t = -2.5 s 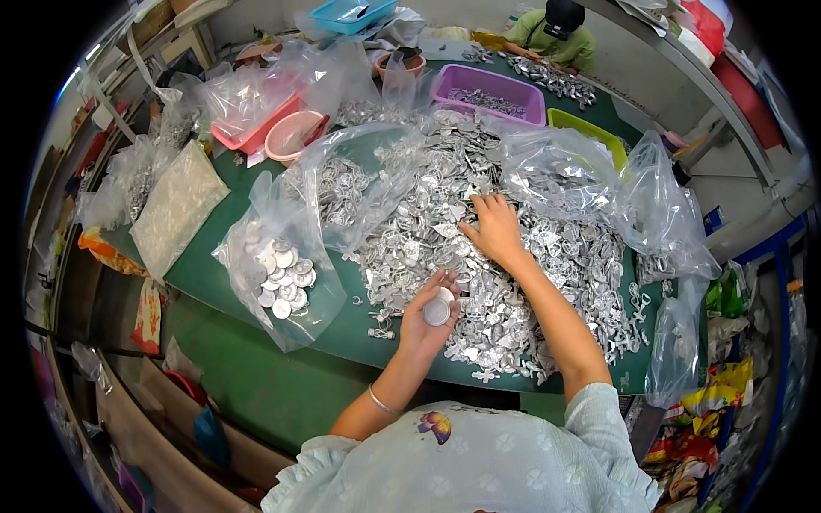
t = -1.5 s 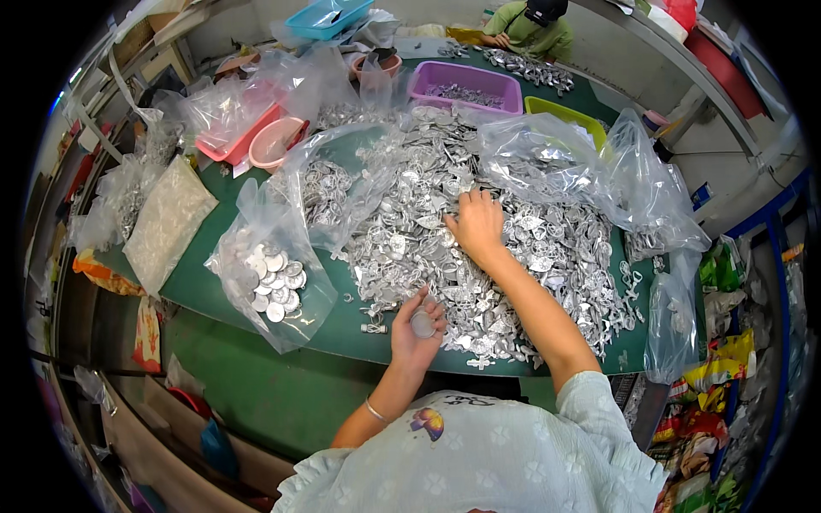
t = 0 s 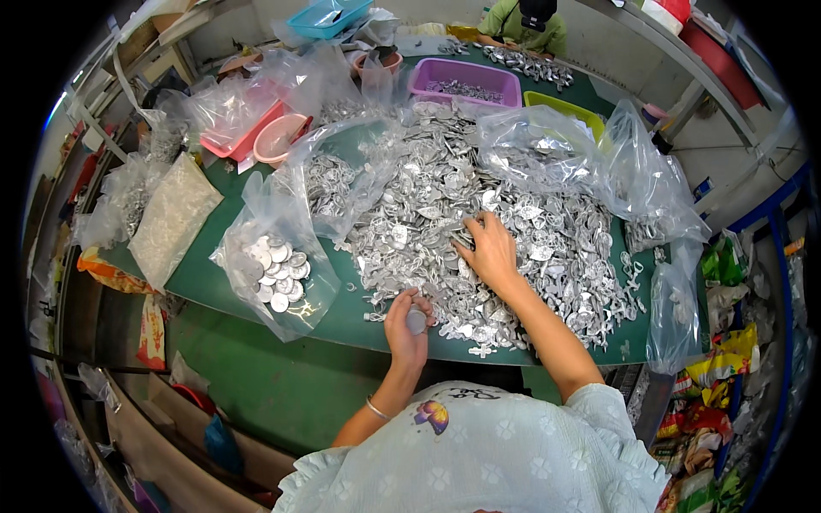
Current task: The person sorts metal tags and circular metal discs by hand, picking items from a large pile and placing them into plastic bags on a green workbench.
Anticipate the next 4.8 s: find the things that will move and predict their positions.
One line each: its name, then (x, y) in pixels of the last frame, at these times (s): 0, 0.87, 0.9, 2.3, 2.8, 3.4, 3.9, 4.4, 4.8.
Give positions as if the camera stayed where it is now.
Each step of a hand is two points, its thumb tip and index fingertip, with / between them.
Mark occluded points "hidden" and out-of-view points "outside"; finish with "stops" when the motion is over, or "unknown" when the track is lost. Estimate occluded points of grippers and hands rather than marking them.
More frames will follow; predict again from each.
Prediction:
small bunch of silver discs: (416, 321) (401, 318) (401, 321) (470, 328) (466, 334) (541, 250) (487, 249) (477, 279) (414, 313)
left hand: (407, 297)/(415, 289) (407, 306)/(412, 301) (406, 306)/(412, 300) (455, 298)/(484, 289) (453, 305)/(479, 300) (488, 255)/(475, 245) (484, 250)/(482, 248) (416, 297)/(419, 288) (369, 315)/(371, 306)
right hand: (459, 244)/(469, 222) (518, 274)/(527, 255) (521, 271)/(530, 253) (511, 289)/(515, 266) (486, 322)/(489, 299) (546, 242)/(538, 234) (500, 234)/(494, 235) (482, 256)/(471, 258) (414, 279)/(389, 296)

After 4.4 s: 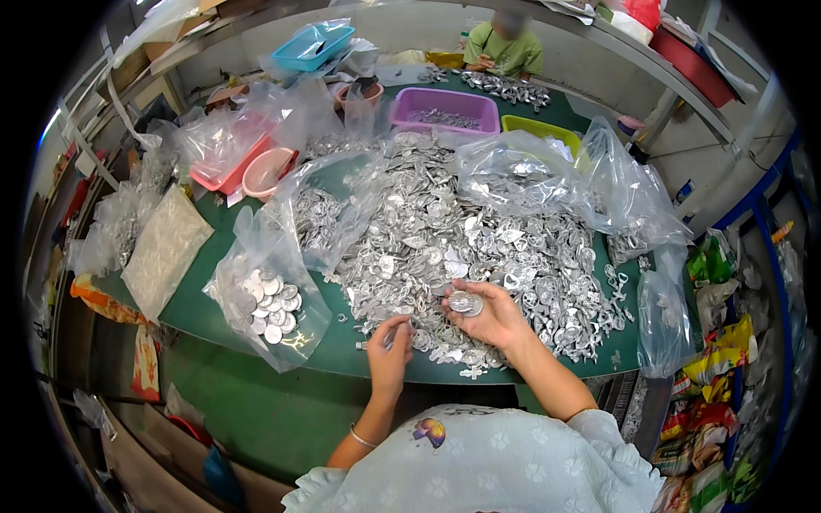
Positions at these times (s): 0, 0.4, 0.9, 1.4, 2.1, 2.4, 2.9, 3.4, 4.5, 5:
small bunch of silver discs: (466, 304) (408, 339) (302, 309) (311, 311) stops
handful of embossed silver discs: hidden hidden hidden (388, 337) (411, 333) (408, 334) (434, 353) (428, 355) (434, 356) (441, 347)
left hand: (408, 324)/(410, 316) (363, 343)/(364, 335) (366, 343)/(365, 339) (394, 328)/(392, 317) (424, 320)/(430, 311) (423, 325)/(427, 315) (426, 326)/(445, 319) (424, 327)/(430, 334) (428, 327)/(445, 320) (424, 321)/(443, 310)
right hand: (470, 282)/(458, 284) (405, 307)/(381, 325) (302, 311)/(294, 300) (452, 232)/(454, 214) (436, 257)/(449, 249) (445, 254)/(456, 244) (473, 249)/(473, 245) (476, 257)/(477, 254) (460, 275)/(467, 267) (460, 257)/(457, 250)

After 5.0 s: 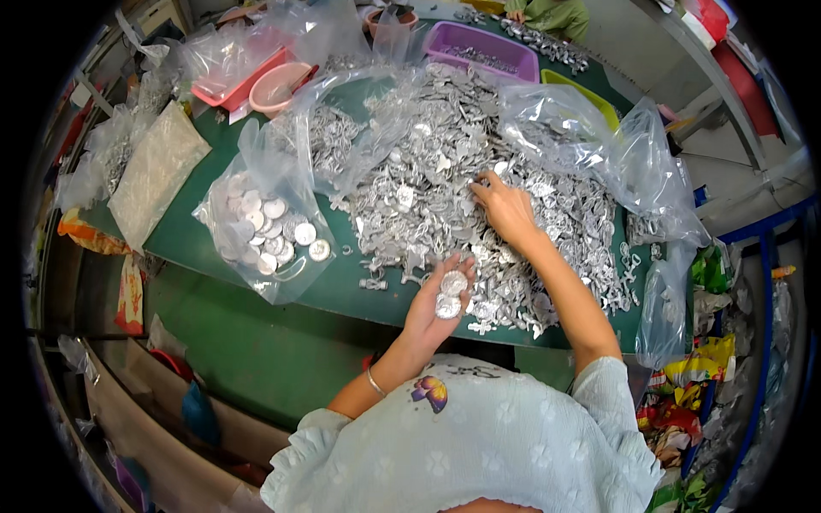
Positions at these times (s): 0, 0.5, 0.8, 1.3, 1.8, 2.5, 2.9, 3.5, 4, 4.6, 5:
handful of embossed silver discs: (450, 295) (449, 297) (447, 295) (453, 307) (455, 320) (458, 332) (458, 325) (458, 321) (454, 308) (448, 296) (451, 298)
round silver disc: hidden hidden hidden hidden hidden hidden hidden (482, 320) (500, 224) stops
openwork metal tag: hidden (471, 287) (490, 284) (472, 302) (477, 297) (484, 307) (488, 308) (493, 302) (527, 225) (488, 289) (498, 275)
left hand: (435, 264)/(457, 255) (428, 262)/(459, 251) (418, 264)/(450, 250) (435, 291)/(468, 268) (444, 331)/(477, 280) (448, 342)/(481, 291) (450, 336)/(483, 285) (453, 322)/(481, 282) (456, 276)/(466, 275) (445, 267)/(450, 250) (437, 266)/(459, 261)
right hand: (481, 201)/(478, 193) (484, 275)/(469, 263) (467, 289)/(466, 274) (460, 308)/(460, 287) (461, 308)/(468, 292) (463, 319)/(470, 312) (470, 306)/(476, 300) (469, 304)/(476, 299) (506, 218)/(507, 221) (479, 287)/(471, 287) (484, 262)/(478, 262)

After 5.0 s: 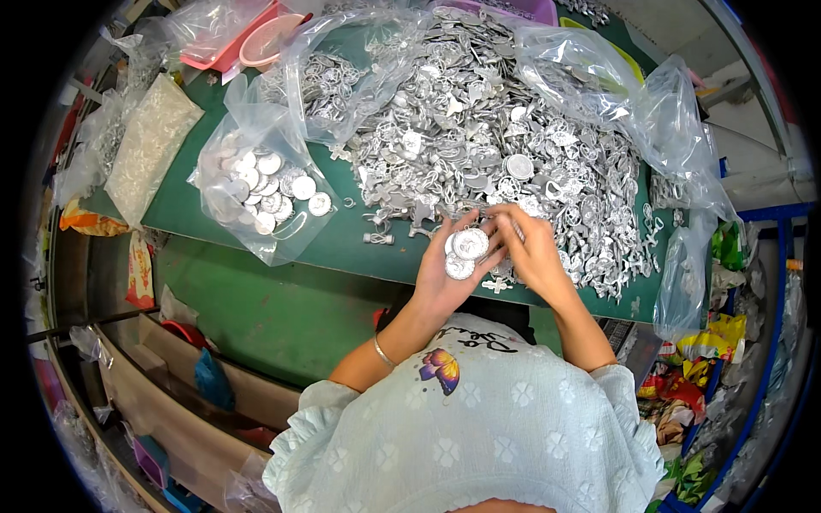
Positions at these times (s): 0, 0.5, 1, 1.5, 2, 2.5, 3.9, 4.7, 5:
handful of embossed silver discs: (464, 253) (451, 258) (458, 269) (479, 270) (495, 266) (498, 265) (507, 261) (516, 280) (520, 282)
round silver disc: hidden hidden hidden hidden (508, 251) (513, 251) (489, 166) stops
openwork metal tag: (517, 230) (525, 188) hidden hidden hidden hidden hidden hidden hidden
left hand: (449, 218)/(473, 213) (452, 233)/(460, 215) (458, 241)/(469, 229) (486, 238)/(500, 227) (499, 228)/(515, 221) (494, 225)/(521, 222) (503, 221)/(528, 221) (531, 268)/(535, 255) (525, 243)/(536, 263)
right hand: (501, 214)/(494, 214) (506, 184)/(507, 181) (562, 181)/(559, 190) (551, 179)/(556, 177) (561, 186)/(568, 185) (548, 228)/(548, 232) (587, 200)/(592, 197) (589, 218)/(602, 209) (615, 226)/(620, 225)

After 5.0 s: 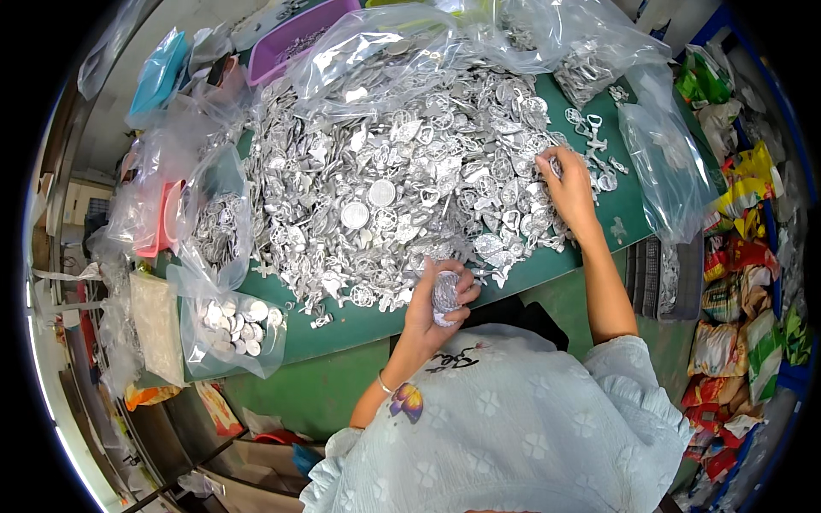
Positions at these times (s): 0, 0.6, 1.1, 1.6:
handful of embossed silver discs: (446, 296) (455, 309) (451, 305) (260, 334)
left hand: (432, 258)/(453, 270) (458, 274)/(469, 270) (436, 261)/(457, 277) (238, 334)/(239, 323)
right hand: (536, 164)/(543, 159) (505, 203)/(509, 162) (501, 186)/(502, 165) (495, 209)/(490, 204)

